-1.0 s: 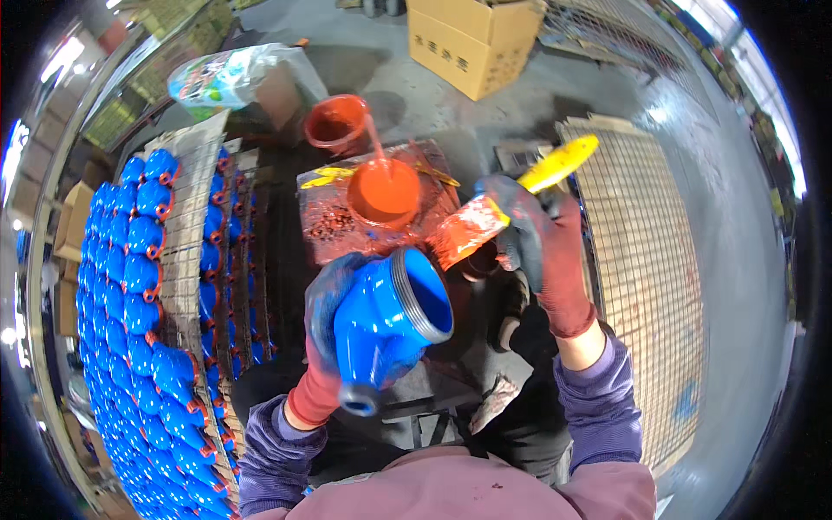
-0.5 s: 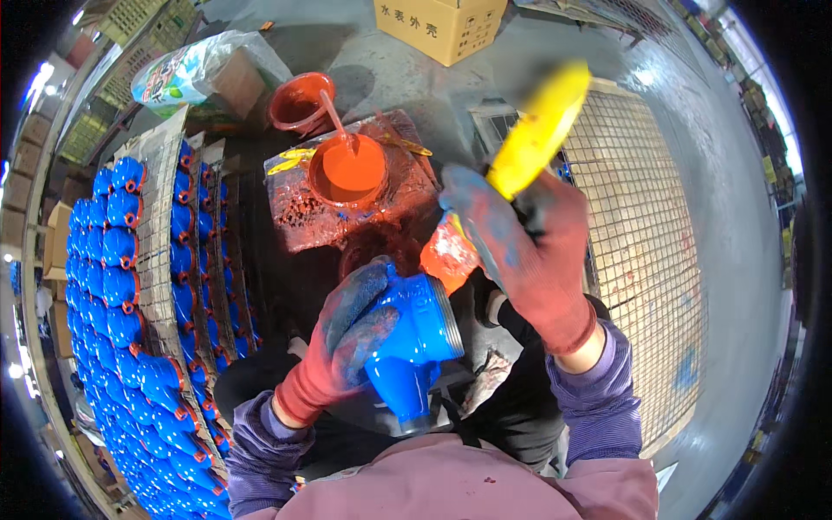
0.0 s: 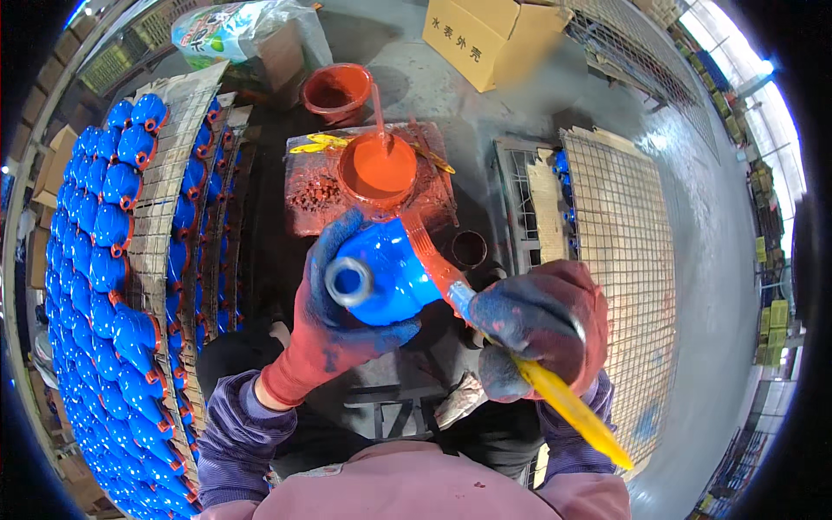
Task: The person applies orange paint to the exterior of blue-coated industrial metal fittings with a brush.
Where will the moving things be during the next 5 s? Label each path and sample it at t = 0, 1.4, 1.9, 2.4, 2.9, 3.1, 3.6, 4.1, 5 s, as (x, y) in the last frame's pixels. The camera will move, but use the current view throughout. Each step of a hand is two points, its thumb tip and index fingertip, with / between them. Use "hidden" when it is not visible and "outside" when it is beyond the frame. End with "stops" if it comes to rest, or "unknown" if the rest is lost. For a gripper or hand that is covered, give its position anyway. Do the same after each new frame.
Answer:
blue metal water meter housing: (387, 270) (381, 283) (411, 316) (394, 290) (332, 286) (348, 262) (369, 299) (410, 322) (385, 306)
yellow-handled paintbrush: (510, 348) (510, 208) (479, 222) (507, 270) (488, 222) (518, 203) (504, 202) (456, 221) (483, 234)
left hand: (411, 330)/(359, 223) (387, 325)/(367, 241) (400, 346)/(411, 277) (402, 321)/(389, 256) (303, 262)/(390, 268) (262, 237)/(363, 223) (331, 276)/(364, 249) (420, 341)/(410, 286) (365, 276)/(382, 252)
right hand: (462, 367)/(490, 322) (505, 196)/(487, 196) (455, 229)/(470, 225) (473, 266)/(483, 240) (499, 209)/(482, 187) (535, 194)/(504, 179) (501, 190)/(483, 184) (438, 227)/(458, 239) (494, 227)/(477, 206)

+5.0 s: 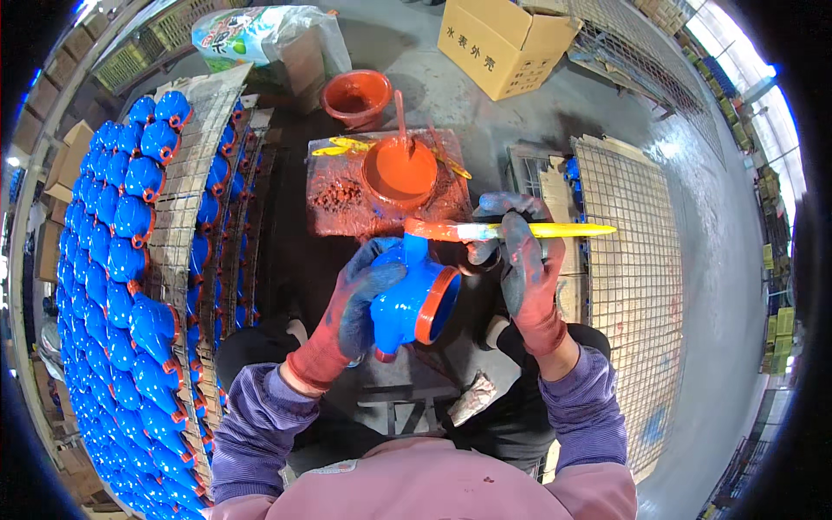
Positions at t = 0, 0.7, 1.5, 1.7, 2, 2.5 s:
blue metal water meter housing: (413, 296) (407, 346) (383, 272) (364, 248) (347, 225) (300, 201)
yellow-handled paintbrush: (507, 230) (524, 252) (520, 269) (506, 284) (491, 284) (406, 322)
left hand: (397, 267)/(411, 247) (379, 286)/(444, 298) (339, 254)/(364, 228) (305, 219)/(348, 202) (280, 204)/(324, 177) (273, 199)/(304, 169)
right hand: (517, 223)/(502, 204) (540, 243)/(524, 216) (504, 263)/(517, 248) (492, 277)/(506, 264) (489, 280)/(491, 254) (396, 324)/(396, 302)

